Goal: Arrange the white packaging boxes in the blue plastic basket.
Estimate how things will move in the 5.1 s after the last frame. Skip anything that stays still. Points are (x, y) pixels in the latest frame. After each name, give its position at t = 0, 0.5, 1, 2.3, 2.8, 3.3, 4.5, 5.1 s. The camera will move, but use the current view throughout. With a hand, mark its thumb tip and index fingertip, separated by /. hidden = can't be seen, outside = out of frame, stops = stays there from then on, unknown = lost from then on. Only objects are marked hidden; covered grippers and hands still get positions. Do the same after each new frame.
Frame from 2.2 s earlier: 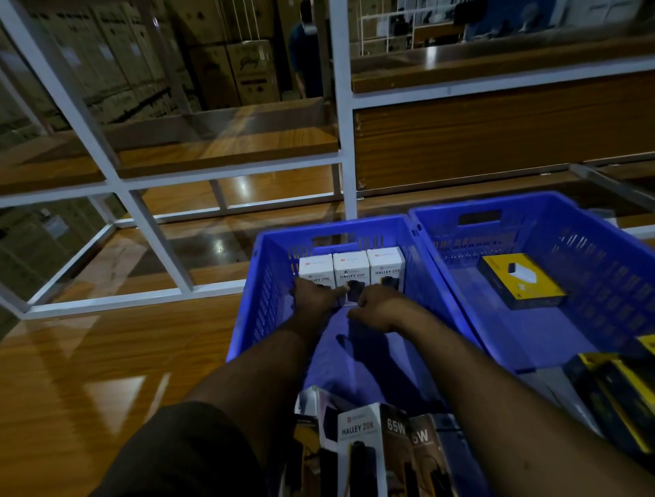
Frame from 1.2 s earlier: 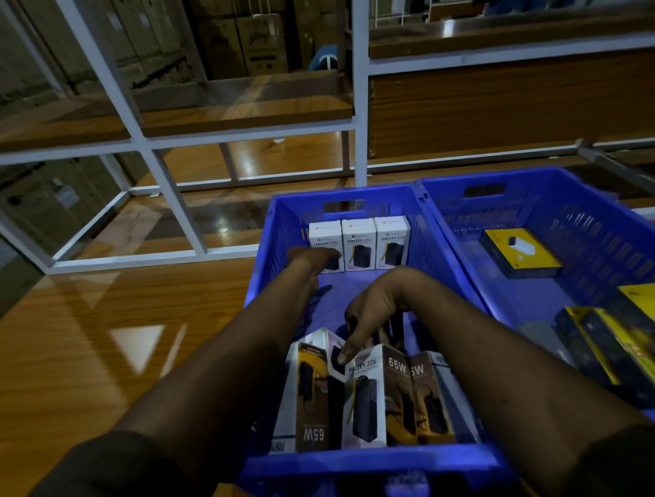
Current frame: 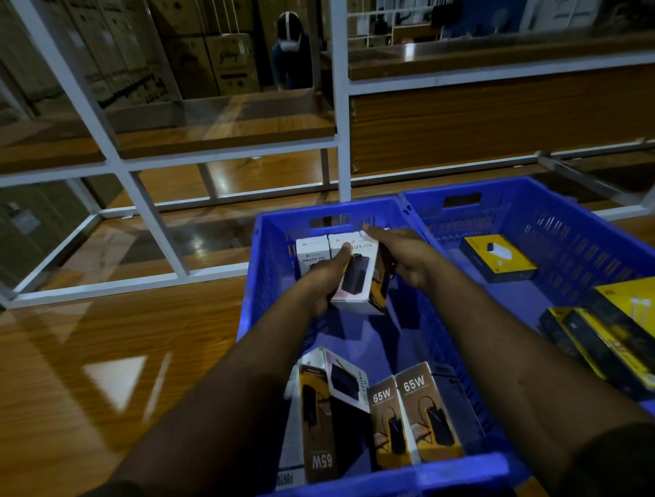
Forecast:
white and brown Halley 20K box: (360, 277) (341, 242) (369, 250) (372, 283) (382, 272) hidden (381, 275) (381, 275)
white and brown Halley 20K box: (340, 381) (340, 381) (340, 381) (340, 381) (340, 381) (340, 381) (337, 365) (344, 267)
left hand: (349, 241)/(357, 259) (344, 233)/(370, 249) (349, 227)/(363, 245) (368, 303)/(358, 287) (375, 292)/(356, 280) unknown
right hand: (363, 227)/(361, 243) (370, 210)/(355, 229) (371, 209)/(367, 220) (432, 189)/(421, 206) (444, 194)/(427, 209) (433, 197)/(421, 215) (334, 360)/(309, 339) (344, 242)/(350, 245)

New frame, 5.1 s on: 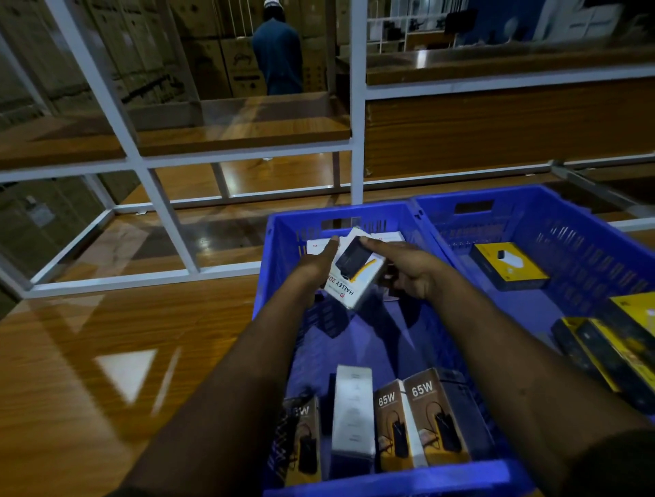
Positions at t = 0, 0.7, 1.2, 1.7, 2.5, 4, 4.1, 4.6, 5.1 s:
white and brown Halley 20K box: (355, 270) (336, 250) (346, 248) (343, 278) (363, 273) (370, 280) stops
white and brown Halley 20K box: (353, 418) (353, 418) (353, 418) (353, 418) (353, 418) (343, 305) (356, 282) (355, 249) (364, 238)
left hand: (335, 235)/(337, 263) (325, 248)/(335, 243) (326, 231)/(344, 238) (349, 283)/(350, 268) (354, 293)/(347, 286) (343, 252)/(338, 265) (349, 244)/(344, 263) (345, 241)/(362, 252) (323, 231)/(348, 247)
right hand: (357, 244)/(362, 248) (368, 231)/(366, 226) (354, 234)/(359, 235) (405, 230)/(397, 227) (399, 233)/(389, 231) (353, 272)/(351, 275) (367, 254)/(360, 254) (381, 216)/(365, 229) (388, 210)/(371, 225)

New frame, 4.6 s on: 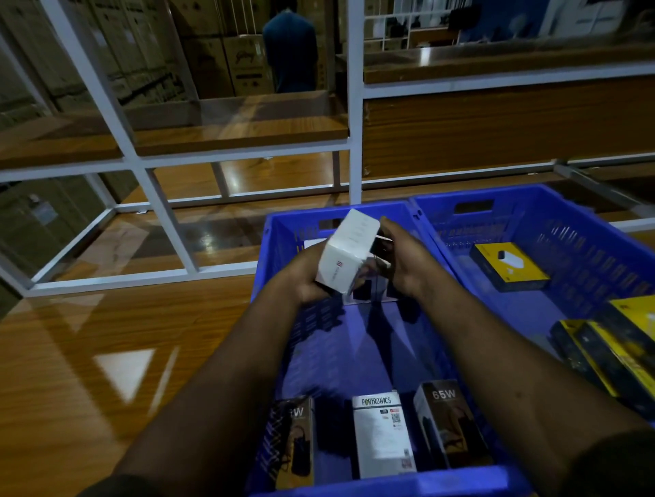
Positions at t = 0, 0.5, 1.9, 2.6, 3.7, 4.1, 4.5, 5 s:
white and brown Halley 20K box: (348, 251) (357, 241) (331, 239) (316, 274) (321, 267) (324, 272) stops
white and brown Halley 20K box: (382, 434) (382, 434) (382, 434) (382, 434) (382, 434) (381, 429) (363, 398) (374, 281)
left hand: (341, 242)/(359, 253) (319, 232)/(345, 247) (360, 236)/(332, 235) (342, 274)/(305, 272) (342, 282)/(306, 280) (367, 281)/(334, 281) (365, 279)/(350, 281) (378, 279)/(364, 276)
right hand: (378, 217)/(362, 230) (385, 211)/(368, 226) (337, 260)/(352, 221) (377, 232)/(382, 228) (349, 335)/(359, 336) (343, 389)/(368, 386) (335, 355)/(353, 363) (378, 237)/(377, 255)

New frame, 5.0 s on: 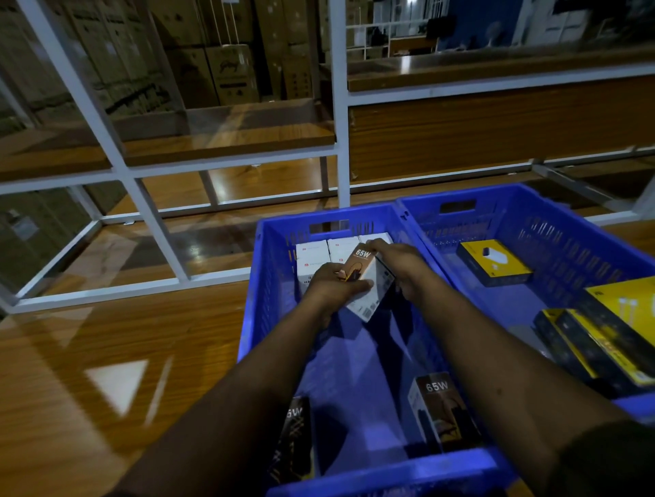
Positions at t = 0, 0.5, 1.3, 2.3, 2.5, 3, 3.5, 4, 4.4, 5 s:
white and brown Halley 20K box: (365, 281) (357, 246) (347, 238) (381, 291) (391, 288) (393, 292) (397, 296) (401, 301) stops
white and brown Halley 20K box: (442, 413) (442, 413) (442, 413) (442, 413) (442, 413) (442, 413) (442, 413) (442, 413) (434, 403) (378, 305)
left hand: (369, 278)/(356, 276) (336, 239)/(357, 252) (340, 236)/(336, 235) (403, 308)/(354, 299) (387, 303)/(359, 298) unknown
right hand: (368, 238)/(367, 255) (383, 219)/(360, 237) (359, 254)/(353, 251) (420, 219)/(423, 214) (422, 219)/(424, 215) (414, 222)/(417, 219) (371, 258)/(371, 265) (391, 356)/(406, 355) (396, 400)/(419, 395) (383, 268)/(375, 274)

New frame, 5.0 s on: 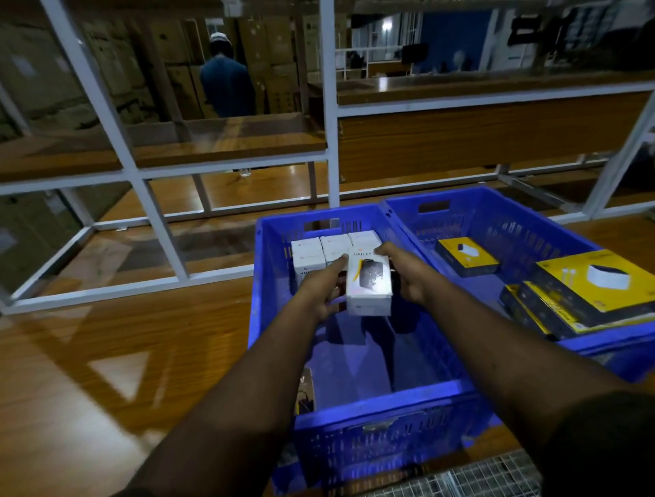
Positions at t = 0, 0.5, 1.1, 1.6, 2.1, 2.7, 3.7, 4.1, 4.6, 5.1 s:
white and brown Halley 20K box: (368, 284) (349, 240) (338, 250) (344, 241) (336, 275) (348, 282) (353, 272) (360, 284) stops
white and brown Halley 20K box: (305, 391) (305, 391) (305, 391) (305, 391) (305, 391) (305, 391) (305, 391) (303, 392) (311, 387) (341, 279)
left hand: (347, 256)/(352, 268) (334, 255)/(340, 233) (340, 274)/(317, 238) (360, 251)/(307, 219) (346, 266)/(304, 263) (361, 264)/(316, 285) (313, 268)/(314, 277) (306, 265)/(307, 276) (321, 266)/(325, 273) (332, 250)/(334, 261)
right hand: (372, 252)/(365, 259) (355, 248)/(339, 263) (364, 216)/(348, 236) (372, 219)/(354, 240) (390, 204)/(375, 229) (381, 209)/(366, 231) (330, 272)/(329, 286) (291, 386)/(292, 384) (293, 361)/(290, 349) (344, 249)/(339, 250)

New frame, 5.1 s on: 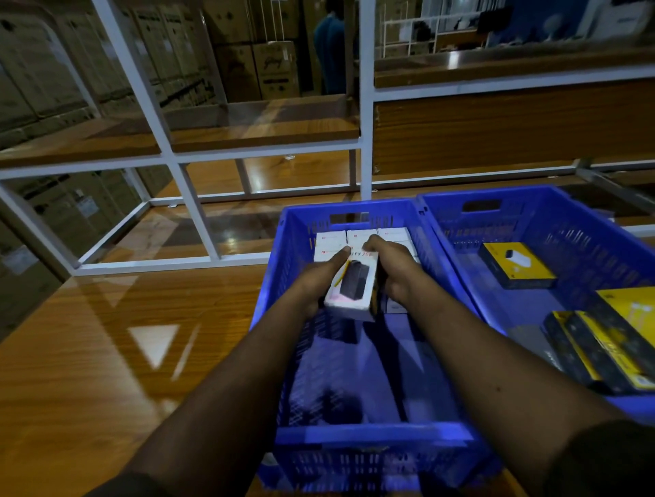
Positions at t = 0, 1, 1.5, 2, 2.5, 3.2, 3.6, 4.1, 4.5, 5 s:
white and brown Halley 20K box: (353, 284) (360, 266) (351, 250) (359, 233) (328, 249) (323, 274) (335, 276) stops
left hand: (349, 250)/(353, 261) (338, 253)/(355, 271) (332, 239)/(352, 248) (348, 243)/(339, 226) (337, 247)/(326, 246) (345, 288)/(306, 280) (358, 291)/(317, 279) (340, 293)/(317, 277) (353, 283)/(310, 261) (352, 291)/(326, 266)
right hand: (363, 251)/(357, 251) (359, 219)/(354, 237) (377, 212)/(354, 228) (381, 223)/(358, 235) (353, 240)/(345, 257) (379, 237)/(374, 248) (374, 250)/(375, 263) (358, 292)/(361, 294) (381, 283)/(384, 290) (375, 284)/(383, 293)

